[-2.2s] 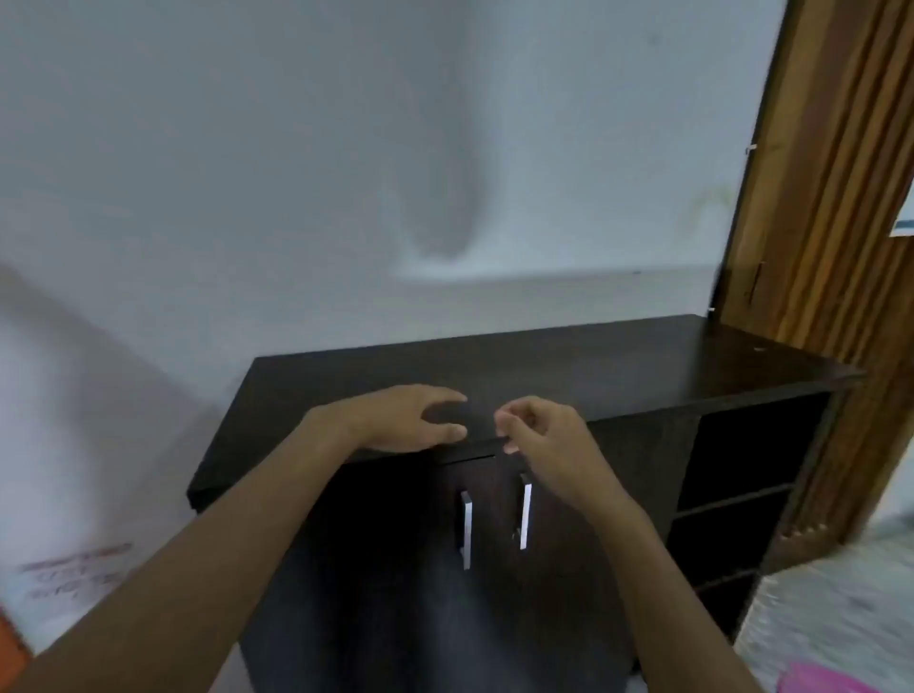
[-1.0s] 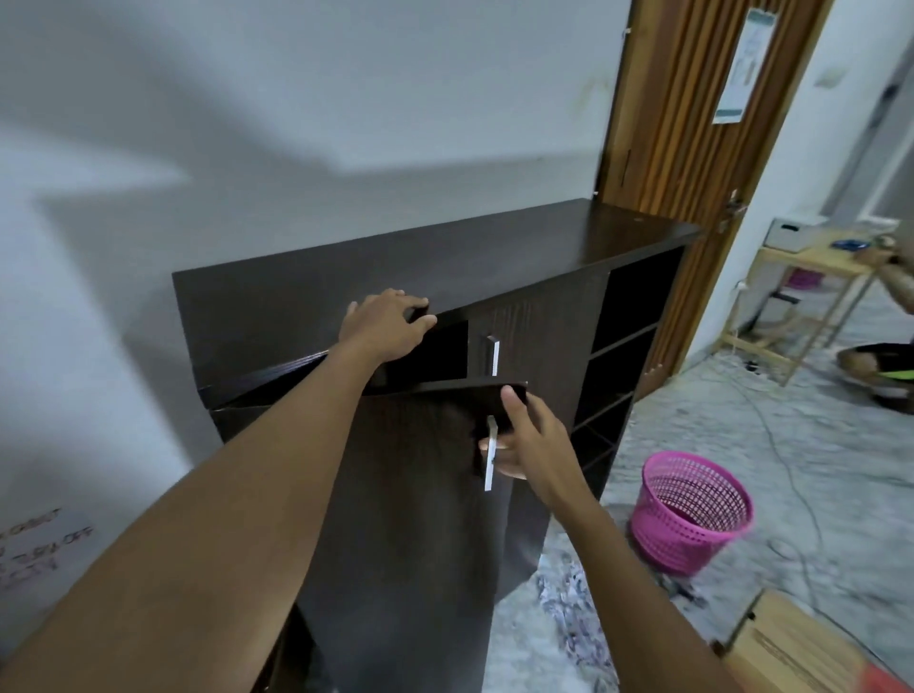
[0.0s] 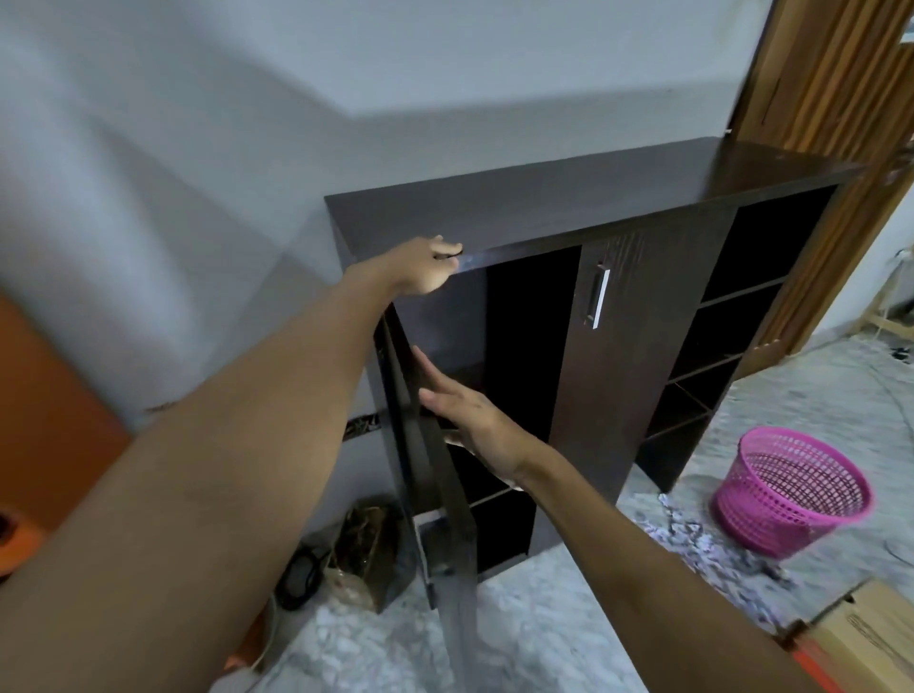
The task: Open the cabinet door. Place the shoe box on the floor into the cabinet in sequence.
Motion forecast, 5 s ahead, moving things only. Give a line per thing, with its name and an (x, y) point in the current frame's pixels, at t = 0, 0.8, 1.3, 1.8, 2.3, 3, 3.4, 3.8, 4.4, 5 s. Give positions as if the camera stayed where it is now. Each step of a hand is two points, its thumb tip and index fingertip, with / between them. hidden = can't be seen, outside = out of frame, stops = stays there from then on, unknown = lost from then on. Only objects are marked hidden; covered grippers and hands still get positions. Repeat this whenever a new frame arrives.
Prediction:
dark cabinet door with metal handle: (428, 500) (401, 585) stops
dark cabinet door with metal handle: (628, 364) (614, 377) (621, 355) (642, 405) (723, 428) (717, 416) (686, 511) stops
black Onitsuka Tiger shoe box: hidden hidden hidden hidden (854, 616) (854, 616) (854, 616) (854, 616) outside outside
left hand: (453, 263)/(456, 248) (567, 239)/(569, 220) (566, 230)/(569, 218) (564, 231)/(566, 218) (646, 228)/(639, 208) (690, 237)/(683, 206) (847, 358)/(839, 346) outside outside/(800, 690) outside
right hand: (412, 391)/(412, 348) (595, 273)/(605, 265) (587, 279)/(599, 295) (671, 303)/(693, 338) (870, 307)/(907, 294) outside outside outside outside outside

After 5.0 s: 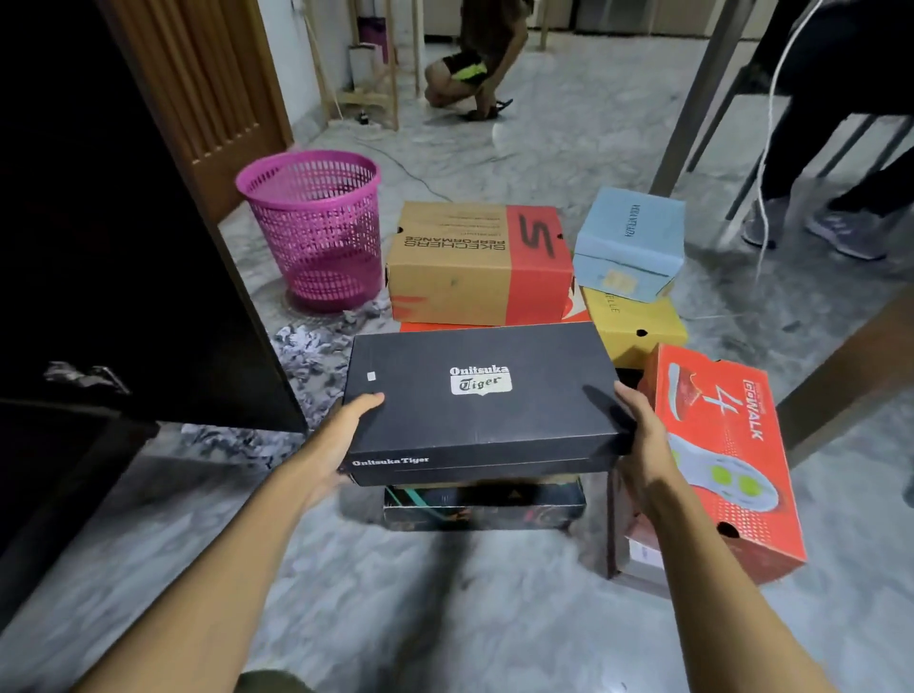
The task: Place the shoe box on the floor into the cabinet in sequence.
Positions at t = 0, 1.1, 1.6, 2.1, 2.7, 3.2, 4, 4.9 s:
black Onitsuka Tiger shoe box: (483, 397) outside outside outside outside stops
brown shoe box with diamond logo: (486, 481) (486, 481) (486, 481) (486, 481) (486, 481) (486, 481) (472, 430) outside
left hand: (385, 395)/(390, 403) outside outside outside outside (98, 505)/(108, 510) (409, 427)/(393, 426) outside
right hand: (609, 388)/(585, 384) (8, 489)/(6, 475) outside outside outside (182, 482)/(191, 455) (538, 433)/(568, 424) (135, 476)/(136, 459)

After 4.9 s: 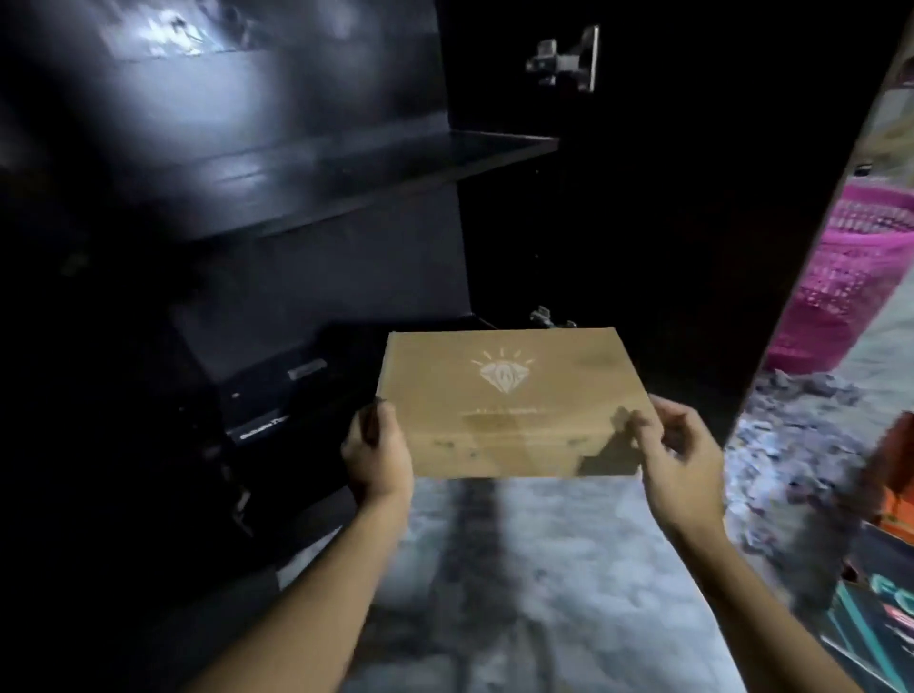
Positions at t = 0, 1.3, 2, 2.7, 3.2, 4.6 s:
brown shoe box with diamond logo: (507, 400) (291, 331) (293, 338) stops
black patterned Foamies shoe box: (874, 607) (874, 607) (874, 607) outside outside (325, 306)
left hand: (385, 402)/(396, 414) (278, 386)/(237, 375) (439, 392)/(441, 386) (885, 575)/(839, 543) (813, 605)/(787, 606) (206, 315)/(210, 346)
right hand: (634, 414)/(639, 400) (355, 375)/(359, 333) (496, 387)/(499, 371) outside outside (398, 302)/(415, 255)

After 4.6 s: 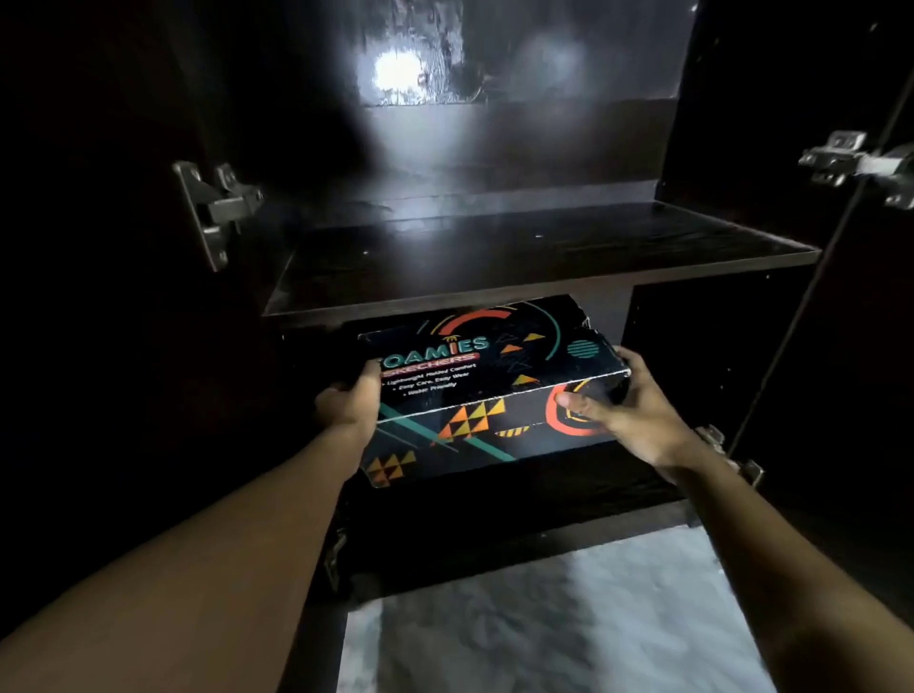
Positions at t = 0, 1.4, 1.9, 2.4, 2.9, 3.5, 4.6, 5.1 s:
black patterned Foamies shoe box: (483, 386) (430, 352) (413, 344) stops
red GoWalk 4 shoe box: hidden hidden hidden hidden hidden hidden outside (672, 508)
left hand: (370, 363)/(362, 388) (401, 416)/(395, 364) (591, 457)/(593, 463) outside unknown
right hand: (564, 406)/(595, 353) (512, 389)/(543, 339) (642, 445)/(645, 421) outside unknown

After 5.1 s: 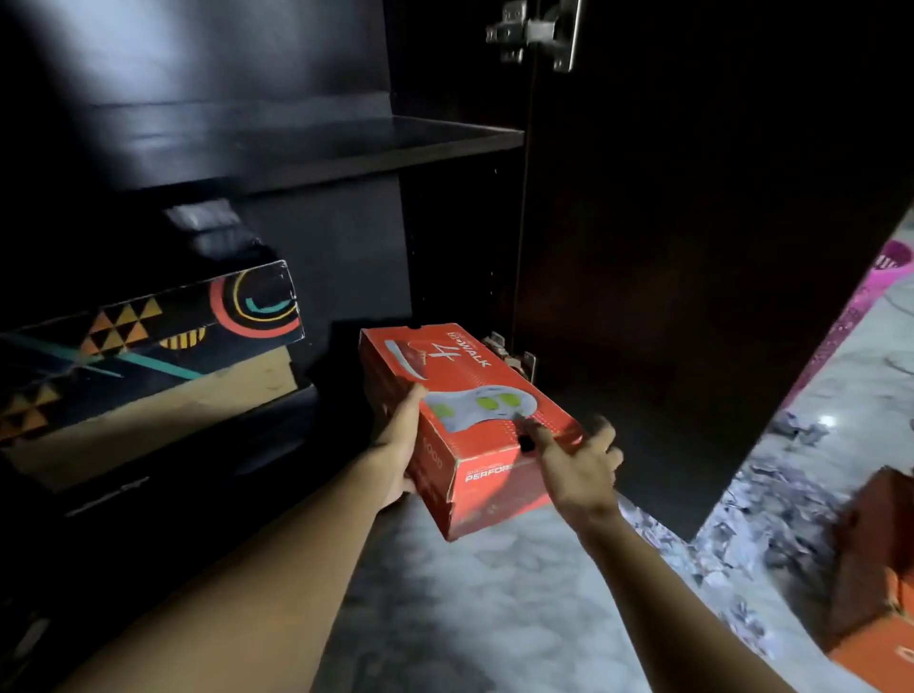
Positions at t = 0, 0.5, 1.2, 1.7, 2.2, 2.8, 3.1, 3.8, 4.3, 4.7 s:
red GoWalk 4 shoe box: (464, 414) (452, 370) (433, 357) (456, 390) stops
white Skechers Arch Fit shoe box: outside outside outside outside outside outside outside outside (481, 361) (450, 313)
left hand: (430, 383)/(432, 413) (426, 366)/(408, 374) (439, 379)/(413, 371) (659, 470)/(638, 462) outside outside outside outside (453, 337)/(442, 378) (419, 319)/(414, 339)
right hand: (529, 419)/(588, 413) (477, 418)/(504, 381) (486, 393)/(494, 371) (754, 563)/(747, 529) outside unknown

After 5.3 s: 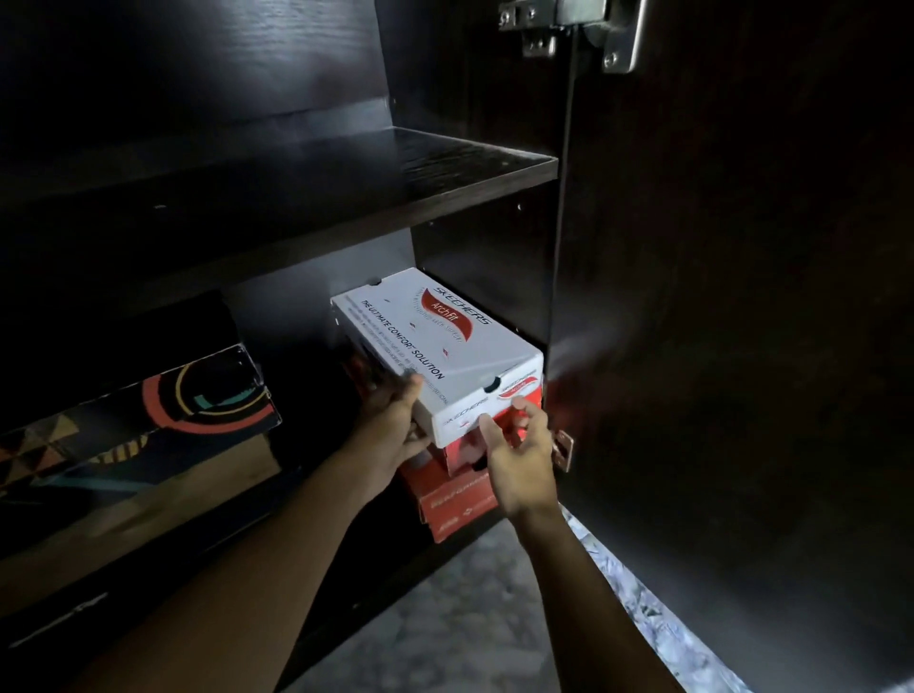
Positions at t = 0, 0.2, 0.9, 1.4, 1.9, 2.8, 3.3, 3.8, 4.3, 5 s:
white Skechers Arch Fit shoe box: (440, 357) (434, 354) (473, 388) stops
left hand: (420, 375)/(425, 375) (416, 370)/(416, 387) outside outside outside unknown
right hand: (477, 410)/(504, 396) (496, 433)/(500, 416) outside outside unknown

